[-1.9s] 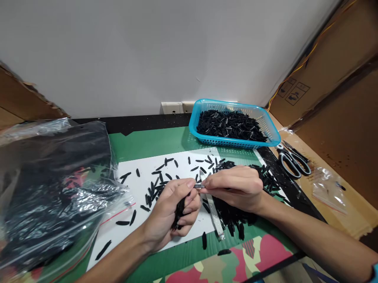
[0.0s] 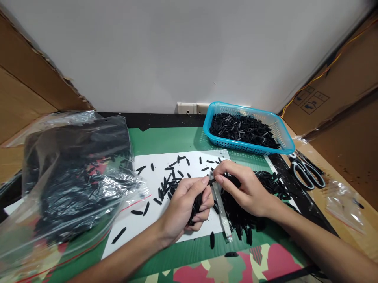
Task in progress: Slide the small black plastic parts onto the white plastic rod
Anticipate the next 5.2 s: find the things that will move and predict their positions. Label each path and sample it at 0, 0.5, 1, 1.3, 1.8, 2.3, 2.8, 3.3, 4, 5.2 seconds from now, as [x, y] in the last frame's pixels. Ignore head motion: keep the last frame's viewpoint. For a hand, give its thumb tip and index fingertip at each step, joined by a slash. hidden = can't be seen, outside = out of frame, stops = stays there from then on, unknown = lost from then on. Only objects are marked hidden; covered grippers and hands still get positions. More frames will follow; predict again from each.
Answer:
small black plastic part: hidden hidden hidden hidden hidden [215, 177] [210, 183] [209, 183] [209, 181] hidden
right hand: [218, 177]/[218, 184] [217, 178]/[222, 189] [215, 178]/[218, 188] [232, 161]/[233, 167] [221, 190]/[216, 183] [223, 177]/[218, 179] [214, 184]/[212, 185] [214, 186]/[211, 186] [219, 182]/[213, 185] [209, 190]/[210, 197]

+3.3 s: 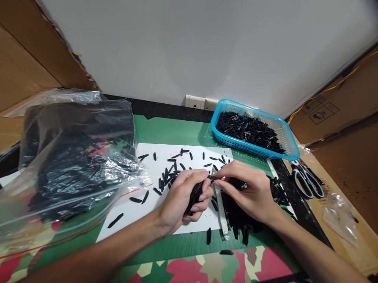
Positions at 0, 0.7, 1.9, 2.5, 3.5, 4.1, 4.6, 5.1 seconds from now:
bunch of small black plastic parts: [195, 195] [195, 195] [202, 201] [198, 196] [200, 194] [198, 188] stops
left hand: [210, 170]/[203, 190] [208, 169]/[203, 190] [216, 168]/[211, 197] [213, 166]/[207, 185] [223, 178]/[208, 191] [219, 177]/[204, 193] [219, 182]/[207, 198] [219, 181]/[205, 195]
right hand: [218, 182]/[214, 182] [222, 179]/[216, 181] [211, 185]/[212, 192] [217, 179]/[218, 186] [223, 179]/[214, 179] [218, 179]/[213, 180] [219, 178]/[216, 179] [226, 180]/[220, 181]

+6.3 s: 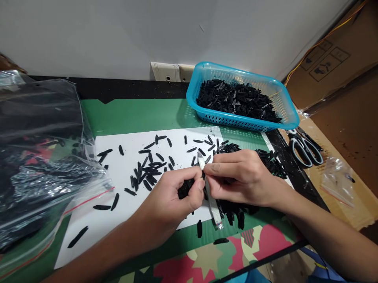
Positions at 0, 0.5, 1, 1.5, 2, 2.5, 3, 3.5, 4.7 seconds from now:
bunch of small black plastic parts: [185, 189] [180, 188] [174, 206] [167, 190] [174, 195] [171, 202] [171, 195] [171, 197] [174, 203]
small black plastic part: [203, 174] [200, 170] [199, 165] hidden hidden hidden hidden hidden hidden
left hand: [206, 180]/[192, 199] [205, 173]/[188, 192] [200, 166]/[188, 190] [184, 150]/[179, 177] [189, 153]/[186, 178] [191, 160]/[184, 187] [189, 155]/[183, 179] [190, 159]/[180, 183] [189, 165]/[191, 183]
right hand: [206, 181]/[215, 190] [207, 175]/[210, 186] [203, 174]/[193, 163] [226, 115]/[223, 106] [195, 189]/[172, 203] [199, 175]/[192, 179] [196, 170]/[193, 169] [198, 170]/[196, 170] [195, 178]/[181, 177]

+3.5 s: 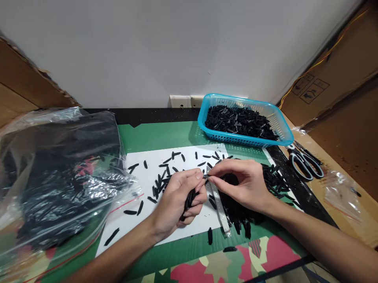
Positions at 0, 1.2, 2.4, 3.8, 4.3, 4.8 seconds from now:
bunch of small black plastic parts: [190, 200] [192, 206] [193, 205] [201, 209] [201, 207] [196, 202]
left hand: [204, 170]/[196, 189] [203, 175]/[205, 190] [202, 168]/[201, 186] [204, 174]/[207, 191] [206, 173]/[208, 192] [205, 172]/[203, 197]
right hand: [211, 179]/[209, 178] [209, 184]/[199, 182] [196, 204]/[191, 208] [205, 195]/[206, 200] [206, 196]/[207, 200] [210, 176]/[212, 181]

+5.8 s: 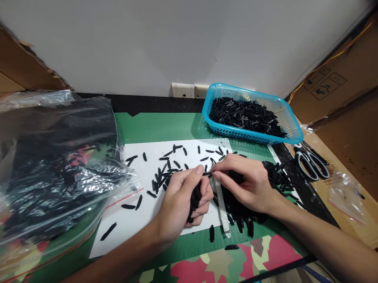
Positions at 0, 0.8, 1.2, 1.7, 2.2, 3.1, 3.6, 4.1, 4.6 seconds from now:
left hand: [209, 164]/[203, 192] [213, 167]/[205, 192] [209, 164]/[204, 189] [201, 162]/[206, 190] [200, 163]/[205, 183] [206, 164]/[207, 188] [202, 164]/[202, 178] [202, 163]/[202, 187] [205, 167]/[201, 192]
right hand: [217, 175]/[212, 177] [219, 173]/[216, 178] [219, 173]/[217, 179] [249, 125]/[249, 121] [205, 194]/[201, 197] [210, 182]/[209, 188] [210, 191]/[201, 188] [219, 175]/[215, 179] [212, 179]/[209, 175]

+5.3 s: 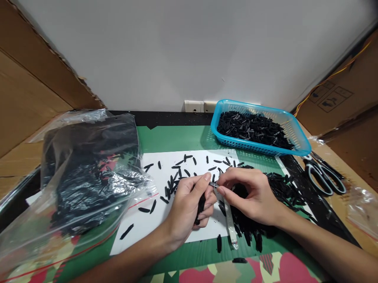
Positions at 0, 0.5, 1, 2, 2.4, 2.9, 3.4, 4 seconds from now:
bunch of small black plastic parts: [201, 205] [201, 205] [202, 198] [205, 213] [203, 210] stops
left hand: [214, 172]/[207, 196] [215, 173]/[206, 197] [205, 164]/[216, 201] [219, 178]/[209, 213] [215, 176]/[208, 208] [214, 175]/[208, 205] [211, 172]/[209, 198] [216, 176]/[212, 208]
right hand: [219, 189]/[218, 192] [219, 191]/[219, 193] [256, 139]/[254, 135] [221, 185]/[224, 191] [220, 184]/[220, 189] [251, 151]/[249, 152] [219, 190]/[212, 187] [219, 180]/[221, 187]

